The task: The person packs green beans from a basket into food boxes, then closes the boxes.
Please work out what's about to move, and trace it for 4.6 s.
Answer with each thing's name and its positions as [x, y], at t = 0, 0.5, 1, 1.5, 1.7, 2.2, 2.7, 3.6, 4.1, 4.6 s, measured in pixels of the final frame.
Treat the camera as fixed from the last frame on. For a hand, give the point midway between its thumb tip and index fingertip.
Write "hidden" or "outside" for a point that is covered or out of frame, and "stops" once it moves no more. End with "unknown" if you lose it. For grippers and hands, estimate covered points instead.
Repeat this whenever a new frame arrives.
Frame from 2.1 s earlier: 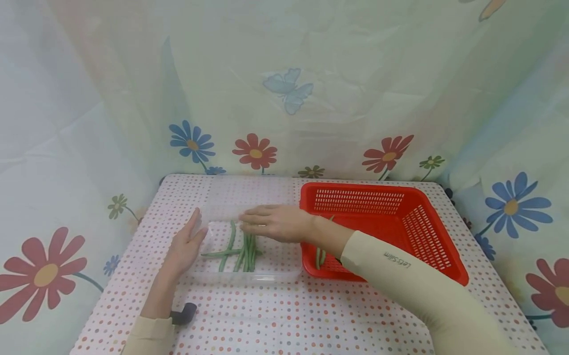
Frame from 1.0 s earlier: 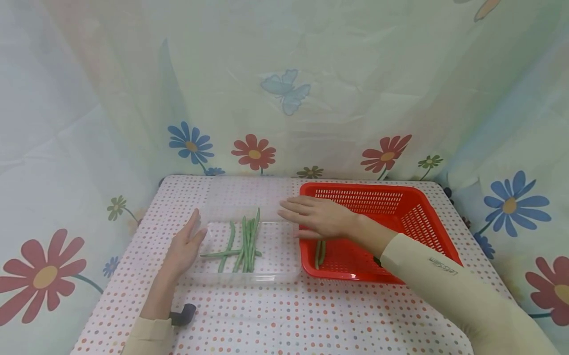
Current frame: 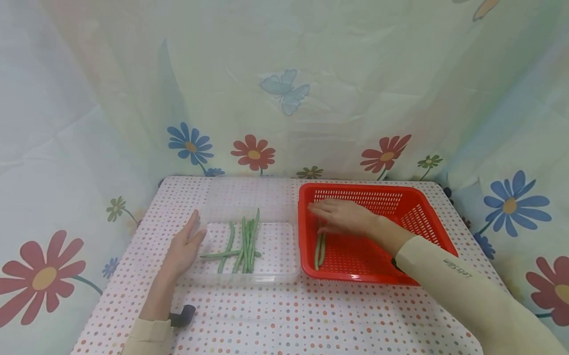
green bean: [323, 246] [323, 246] [321, 243] [318, 228] [318, 222] [316, 212] [300, 209] [279, 219] [264, 232] [255, 245]
right hand: [326, 224] [330, 244] [331, 245] [329, 233] [328, 227] [323, 212] [307, 215] [287, 226] [274, 238] [266, 238]

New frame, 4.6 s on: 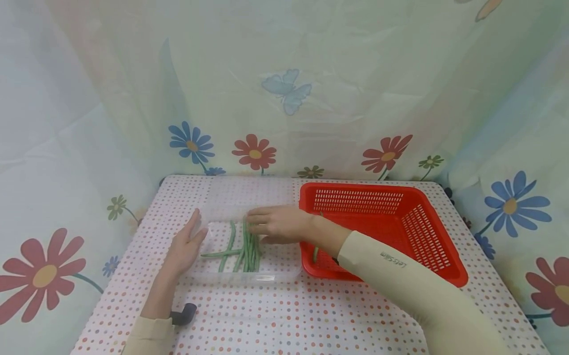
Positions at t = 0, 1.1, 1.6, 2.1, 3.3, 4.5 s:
green bean: [317, 252] [317, 252] [317, 252] [317, 252] [317, 252] [319, 240]
right hand: [267, 238] [299, 229] [309, 227] [317, 226] [329, 231] [331, 244]

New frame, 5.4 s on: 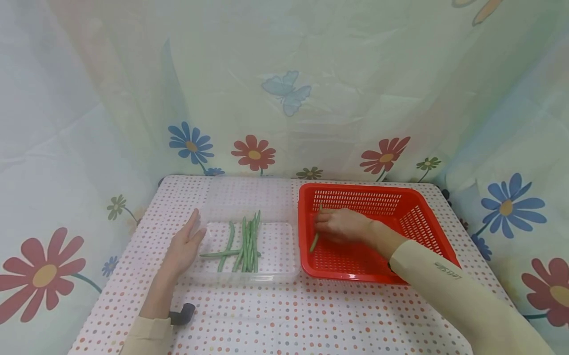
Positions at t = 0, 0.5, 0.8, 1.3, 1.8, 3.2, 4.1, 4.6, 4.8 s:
green bean: [317, 230] [314, 209] [303, 205] [277, 218] [261, 234] [272, 248] stops
right hand: [329, 237] [324, 218] [312, 213] [287, 226] [273, 242] [268, 170] [283, 193] stops

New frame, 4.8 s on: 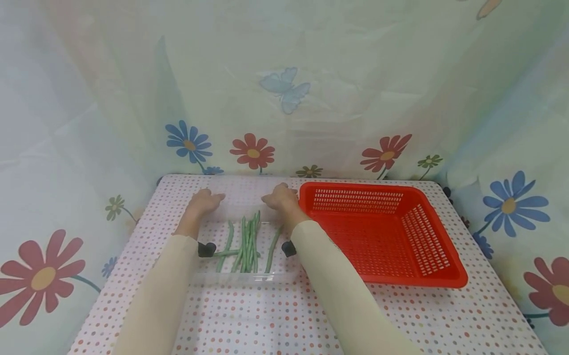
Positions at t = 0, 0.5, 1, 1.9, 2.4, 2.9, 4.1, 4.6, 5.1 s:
translucent plastic box lid: [246, 197] [246, 196] [243, 190] [235, 170] [233, 149] [240, 157] [244, 200] [242, 212] [240, 220]
right hand: [286, 192] [284, 193] [288, 188] [285, 162] [304, 138] [297, 144] [287, 168] [283, 178] [280, 189]

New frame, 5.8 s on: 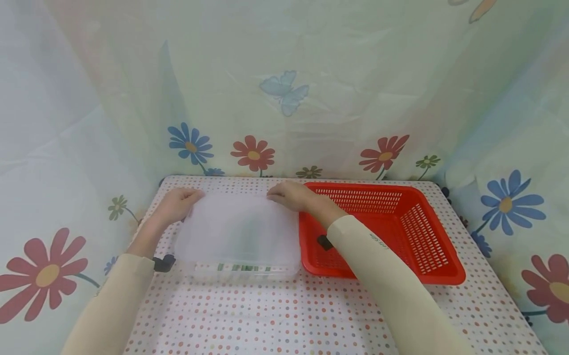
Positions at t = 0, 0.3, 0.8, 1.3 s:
left hand: [215, 195] [218, 199] [218, 200] [217, 207]

